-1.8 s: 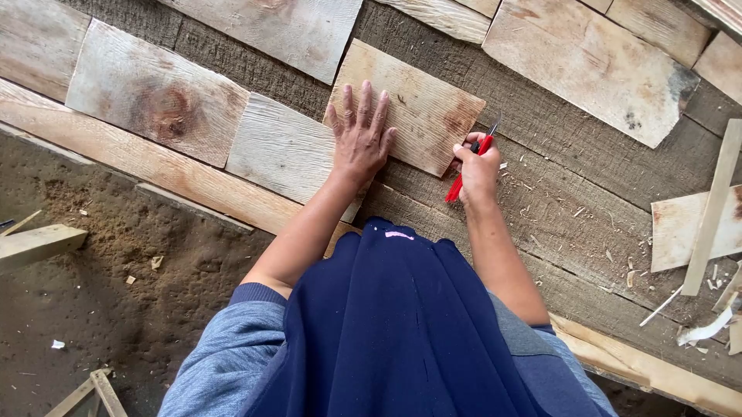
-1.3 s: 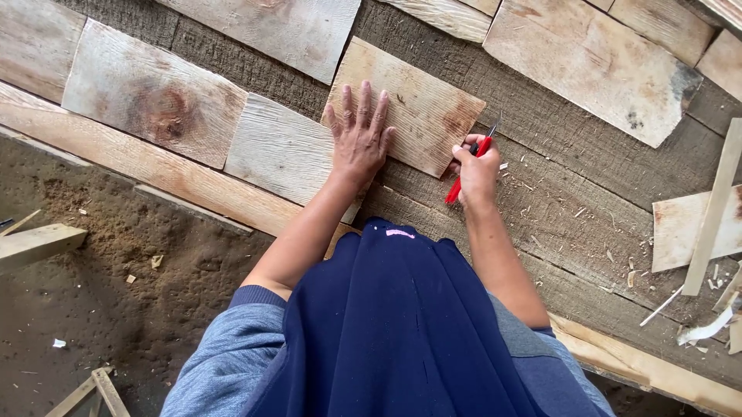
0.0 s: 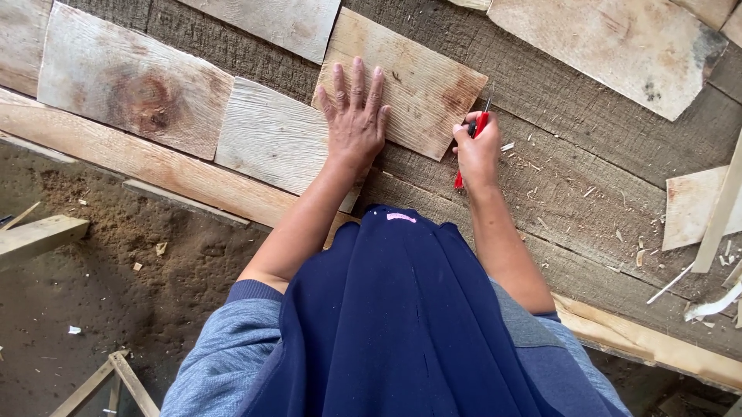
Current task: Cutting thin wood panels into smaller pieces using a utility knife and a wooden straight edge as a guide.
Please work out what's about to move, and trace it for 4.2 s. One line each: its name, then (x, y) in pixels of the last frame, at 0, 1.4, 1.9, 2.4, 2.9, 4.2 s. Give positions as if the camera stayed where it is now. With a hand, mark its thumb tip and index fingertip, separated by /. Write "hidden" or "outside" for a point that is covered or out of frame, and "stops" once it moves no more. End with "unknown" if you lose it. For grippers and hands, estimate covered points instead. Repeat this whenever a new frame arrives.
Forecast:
red utility knife: (477, 133) (483, 132) (511, 141) (604, 196) (569, 188) (511, 182)
small tan wood panel: (400, 85) (415, 89) (473, 113) stops
wood panel with dark brown stained end: (703, 206) (703, 206) (703, 206) (703, 206) (703, 206) (450, 162)
wooden straight edge strip: (721, 203) (721, 203) (721, 203) (721, 203) (704, 114) outside
left hand: (388, 104)/(374, 68) (388, 103)/(378, 63) (464, 160)/(496, 132) (546, 199)/(551, 182) (539, 167)/(522, 159) (435, 145)/(432, 115)
right hand: (457, 128)/(465, 121) (462, 123)/(468, 118) (491, 142)/(497, 136) (589, 195)/(611, 191) (566, 188)/(577, 180) (495, 177)/(499, 170)

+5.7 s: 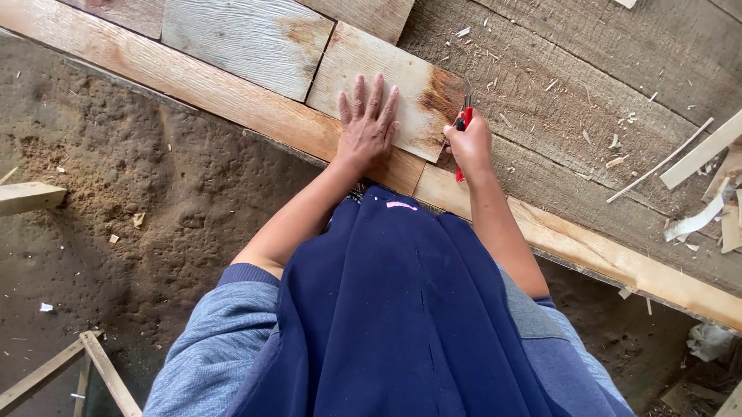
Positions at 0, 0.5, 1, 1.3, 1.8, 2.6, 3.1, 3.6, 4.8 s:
red utility knife: (465, 125) (463, 122) (463, 121) (463, 121) (466, 126) (483, 128) (536, 138) (537, 140) (546, 141)
small tan wood panel: (365, 12) (365, 12) (365, 12) (365, 12) (365, 12) (365, 12) (365, 12) (365, 12) (328, 43)
wood panel with dark brown stained end: (386, 93) (384, 90) (384, 88) (384, 90) (387, 93) (401, 95) (469, 91) (468, 111) (469, 105)
left hand: (399, 119)/(390, 84) (396, 121)/(396, 87) (396, 120)/(395, 86) (396, 121)/(395, 88) (396, 120)/(389, 85) (396, 117)/(381, 79) (392, 102)/(388, 63) (392, 97)/(385, 57) (372, 98)/(389, 69)
right hand: (447, 128)/(454, 125) (447, 126)/(456, 120) (448, 124)/(457, 118) (448, 126)/(456, 119) (449, 128)/(454, 125) (463, 129)/(468, 122) (523, 128)/(532, 123) (517, 139)/(526, 130) (527, 140)/(535, 133)

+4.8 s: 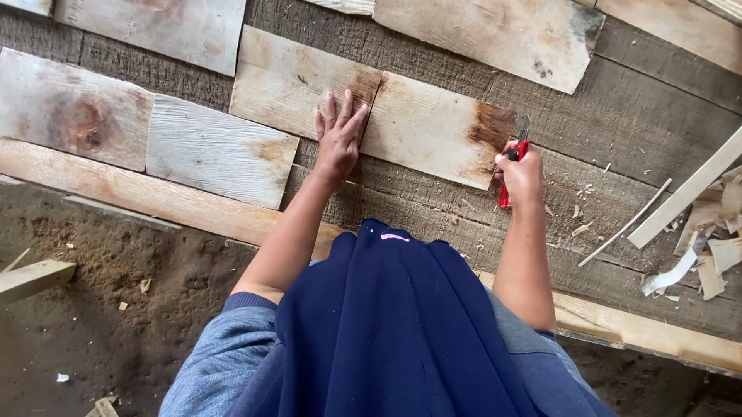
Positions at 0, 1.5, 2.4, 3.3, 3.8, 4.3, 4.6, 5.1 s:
red utility knife: (517, 158) (515, 154) (521, 154) (426, 190) (444, 194) (500, 207) (538, 209) (593, 224)
small tan wood panel: (304, 87) (309, 84) (305, 84) (348, 62) stops
wood panel with dark brown stained end: (437, 130) (440, 127) (439, 126) (505, 129) stops
left hand: (354, 132)/(367, 106) (367, 143)/(375, 111) (364, 142)/(374, 109) (387, 193)/(381, 180) (385, 185)/(385, 175) (466, 204)/(470, 201) (496, 223)/(496, 216) (573, 246)/(582, 221)
right hand: (500, 158)/(506, 151) (500, 155)/(508, 144) (502, 154)/(515, 137) (414, 210)/(422, 197) (434, 203)/(440, 196) (487, 209)/(493, 203) (522, 211)/(533, 205) (584, 223)/(590, 219)

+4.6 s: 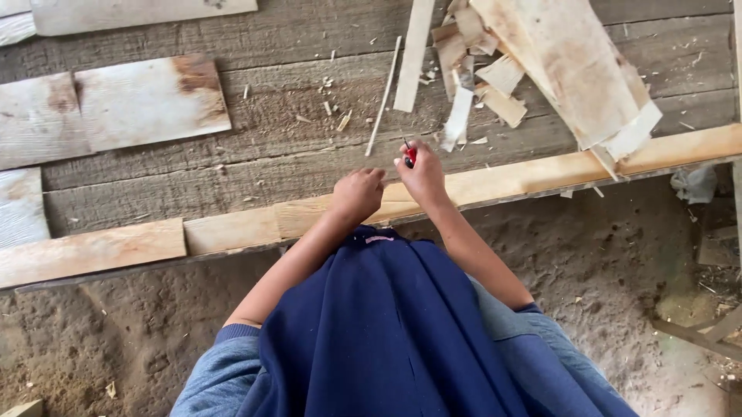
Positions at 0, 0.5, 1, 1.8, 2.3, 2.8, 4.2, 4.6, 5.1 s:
red utility knife: (410, 154) (466, 143) (576, 111) (596, 79) (561, 57) (487, 105) (426, 119) (409, 132) (406, 130)
long pale wood panel with dark corner: (568, 60) (568, 60) (568, 60) (525, 71) (435, 78) (372, 91) (319, 116) (308, 140) (310, 136)
left hand: (380, 184)/(381, 177) (452, 173)/(453, 146) (557, 142)/(560, 118) (514, 122)/(498, 118) (434, 107)/(427, 100) (383, 120)/(371, 115) (392, 173)/(378, 179) (318, 149)/(301, 128) (316, 151)/(301, 132)
right hand: (398, 162)/(404, 153) (458, 146)/(461, 140) (565, 122)/(578, 108) (571, 98)/(579, 86) (532, 62)/(540, 50) (469, 102)/(481, 84) (407, 121)/(419, 99) (396, 131)/(400, 113) (389, 134)/(397, 114)

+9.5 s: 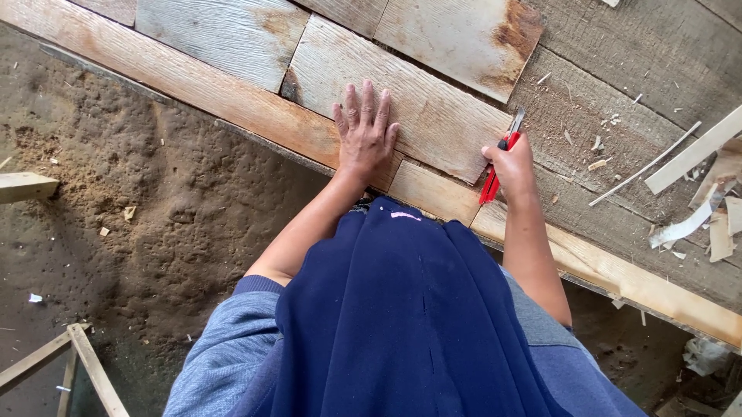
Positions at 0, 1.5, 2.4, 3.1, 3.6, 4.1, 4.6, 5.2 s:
red utility knife: (504, 154) (510, 159) (575, 182) (592, 144) (586, 138) (601, 146) (572, 142) (617, 141)
long pale wood panel with dark corner: (397, 98) (402, 100) (453, 139) (429, 131) (440, 122) (469, 129) stops
wooden straight edge strip: (697, 147) (697, 147) (697, 147) (697, 147) (700, 95) (678, 94) (671, 85) (639, 91)
left hand: (397, 124)/(388, 91) (395, 121)/(381, 86) (433, 193)/(475, 123) (434, 103)/(419, 107) (438, 92)/(425, 99) (475, 97)/(469, 93) (463, 159)/(475, 126) (457, 168)/(475, 128)
right hand: (487, 149)/(503, 139) (491, 153)/(508, 141) (549, 180)/(566, 164) (570, 141)/(592, 139) (566, 144)/(592, 139) (591, 148)/(600, 144) (558, 140)/(578, 134) (607, 142)/(608, 145)

